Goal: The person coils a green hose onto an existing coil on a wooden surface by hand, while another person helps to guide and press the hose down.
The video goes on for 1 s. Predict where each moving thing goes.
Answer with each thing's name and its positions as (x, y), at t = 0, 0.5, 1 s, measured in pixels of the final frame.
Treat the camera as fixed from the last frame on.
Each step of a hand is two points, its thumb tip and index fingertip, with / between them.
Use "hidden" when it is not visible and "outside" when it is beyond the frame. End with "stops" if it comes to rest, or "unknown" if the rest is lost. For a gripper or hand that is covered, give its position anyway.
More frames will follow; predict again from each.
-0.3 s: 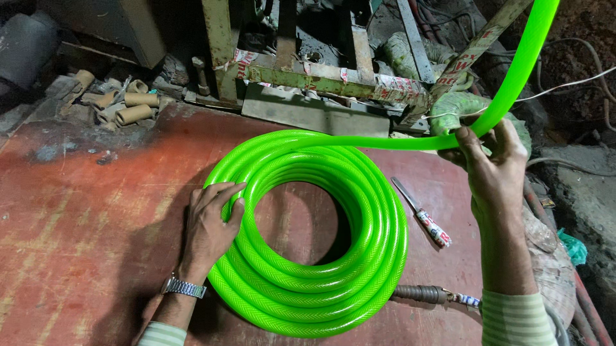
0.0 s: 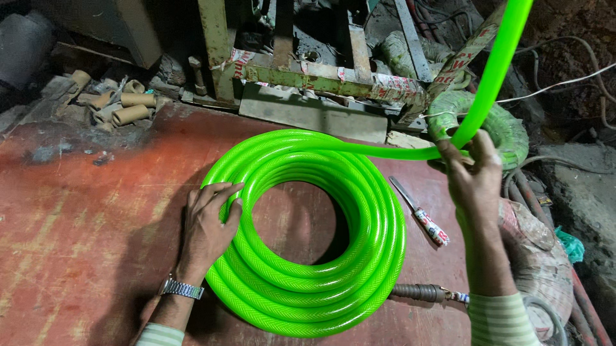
right hand: (440, 141)/(453, 134) (429, 167)/(440, 157) (411, 188)/(423, 176)

